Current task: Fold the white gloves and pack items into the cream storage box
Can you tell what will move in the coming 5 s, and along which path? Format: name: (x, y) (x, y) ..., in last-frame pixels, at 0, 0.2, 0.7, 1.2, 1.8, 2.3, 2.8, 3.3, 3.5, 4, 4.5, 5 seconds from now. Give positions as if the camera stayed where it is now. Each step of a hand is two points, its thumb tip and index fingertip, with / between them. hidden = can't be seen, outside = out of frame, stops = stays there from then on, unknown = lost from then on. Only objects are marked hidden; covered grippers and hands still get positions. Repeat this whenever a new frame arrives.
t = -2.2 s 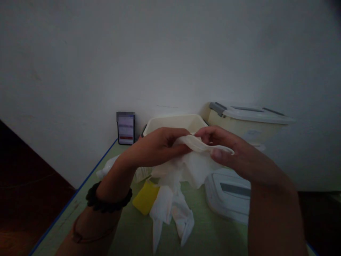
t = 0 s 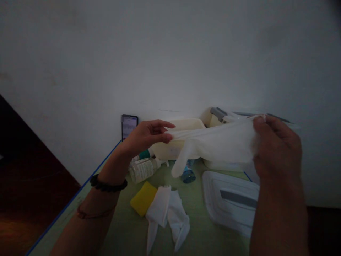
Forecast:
white latex glove: (209, 142) (209, 143) (187, 163) (173, 156) (183, 155) (179, 154) (178, 152) (175, 151) (173, 151) (172, 149) (172, 149) (167, 159)
left hand: (174, 139)/(174, 130) (174, 143)/(172, 144) (187, 152)/(186, 149) (174, 135)/(170, 133) (176, 122)/(168, 125) (181, 128)/(173, 125) (175, 124)/(170, 123) (173, 124)/(166, 126) (173, 124)/(165, 124) (174, 122)/(165, 122) (170, 121)/(170, 119) (172, 138)/(172, 134)
right hand: (251, 119)/(250, 121) (249, 117)/(244, 121) (188, 136)/(190, 138) (186, 141)/(194, 143) (198, 130)/(198, 136) (198, 129)/(198, 128) (197, 128)/(200, 124) (197, 128)/(201, 123) (196, 127)/(195, 126) (194, 125)/(196, 122) (194, 130)/(194, 125) (186, 153)/(185, 145)

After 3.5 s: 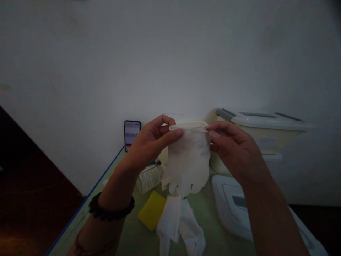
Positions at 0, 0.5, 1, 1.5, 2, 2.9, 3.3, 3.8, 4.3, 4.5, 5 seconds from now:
white latex glove: (186, 161) (183, 158) (185, 158) (182, 171) (183, 175) (189, 176) (187, 172) (191, 176) (184, 170) (183, 169) (193, 171)
left hand: (186, 131)/(175, 131) (185, 129)/(175, 129) (181, 127)/(180, 126) (186, 146)/(185, 143) (193, 159)/(195, 153) (187, 158)/(184, 144) (185, 150)/(183, 145) (183, 152)/(182, 149) (187, 146)/(183, 141) (192, 144)/(187, 140) (204, 164)/(200, 145)
right hand: (209, 133)/(207, 132) (205, 131)/(208, 127) (207, 136)/(207, 131) (201, 162)/(200, 154) (189, 168)/(196, 151) (191, 144)/(197, 135) (191, 145)/(195, 145) (189, 149)/(194, 146) (189, 148)/(195, 147) (190, 148)/(196, 142) (204, 134)/(204, 128)

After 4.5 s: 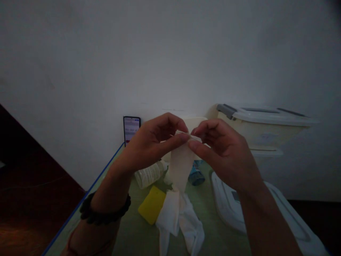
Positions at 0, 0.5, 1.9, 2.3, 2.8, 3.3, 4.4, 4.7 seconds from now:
white latex glove: (181, 164) (191, 166) (202, 143) (201, 156) (196, 146) (196, 152) (196, 145) (194, 143)
left hand: (190, 139)/(185, 134) (203, 159)/(199, 140) (190, 146)/(186, 148) (207, 163)/(196, 146) (191, 153)/(187, 150) (188, 168)/(191, 158) (187, 146)/(185, 149) (185, 139)/(183, 142)
right hand: (189, 142)/(195, 137) (203, 129)/(203, 122) (242, 113)/(253, 107) (220, 118)/(229, 108) (233, 118)/(247, 113) (234, 120)/(240, 117) (231, 118)/(240, 113) (234, 119)/(242, 113)

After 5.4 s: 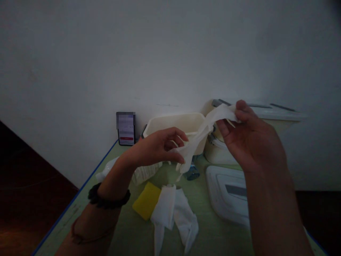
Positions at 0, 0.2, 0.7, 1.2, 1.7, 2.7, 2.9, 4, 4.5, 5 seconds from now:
white latex glove: (193, 144) (195, 139) (198, 145) (201, 146) (193, 146) (192, 139) (191, 141) (184, 149) (181, 149) (185, 156)
left hand: (186, 163)/(185, 144) (185, 164)/(179, 154) (179, 167)/(185, 167) (191, 166)/(185, 147) (190, 153)/(189, 148) (190, 153)/(185, 150) (187, 151)/(185, 149) (191, 132)/(191, 127) (191, 124)/(188, 132) (192, 129)/(189, 125)
right hand: (233, 112)/(241, 105) (240, 111)/(249, 103) (241, 112)/(252, 104) (224, 113)/(228, 111) (220, 112)/(224, 110) (221, 111)/(226, 107) (224, 111)/(229, 106) (200, 134)/(189, 118) (195, 128)/(196, 123) (194, 131)/(194, 130)

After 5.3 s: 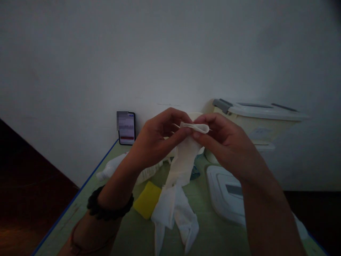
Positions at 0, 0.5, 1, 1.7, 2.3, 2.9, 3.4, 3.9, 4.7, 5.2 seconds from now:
white latex glove: (184, 158) (187, 157) (195, 149) (206, 144) (202, 143) (206, 144) (205, 153) (202, 150) (205, 148) (205, 148)
left hand: (193, 133)/(190, 126) (195, 133)/(192, 126) (199, 143)/(187, 123) (202, 152)/(193, 143) (200, 148)/(193, 142) (204, 164)/(201, 162) (199, 182)/(201, 182) (187, 167)/(189, 150) (183, 164)/(181, 164) (184, 162)/(178, 154)
right hand: (192, 133)/(194, 127) (194, 129)/(199, 129) (213, 114)/(219, 116) (223, 106)/(229, 109) (239, 103)/(248, 108) (230, 102)/(236, 110) (244, 102)/(250, 110) (249, 103)/(254, 113) (250, 101)/(254, 110) (251, 101)/(257, 109)

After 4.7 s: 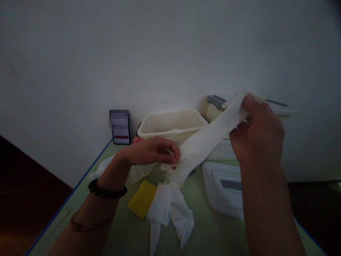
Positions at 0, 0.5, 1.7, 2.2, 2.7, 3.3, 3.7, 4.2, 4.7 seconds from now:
white latex glove: (201, 144) (201, 145) (206, 140) (200, 139) (201, 139) (202, 145) (201, 147) (202, 148) (200, 151)
left hand: (179, 162)/(176, 161) (180, 160)/(174, 152) (191, 169)/(185, 150) (190, 158)/(178, 152) (190, 161)/(175, 152) (195, 172)/(178, 157) (196, 171)/(195, 150) (192, 177)/(191, 172) (190, 182)/(194, 166)
right hand: (245, 96)/(248, 105) (245, 97)/(251, 105) (232, 96)/(234, 105) (237, 97)/(242, 105) (241, 93)/(245, 104) (239, 98)/(240, 104) (242, 100)/(243, 106) (241, 101)/(242, 106) (239, 102)/(241, 106)

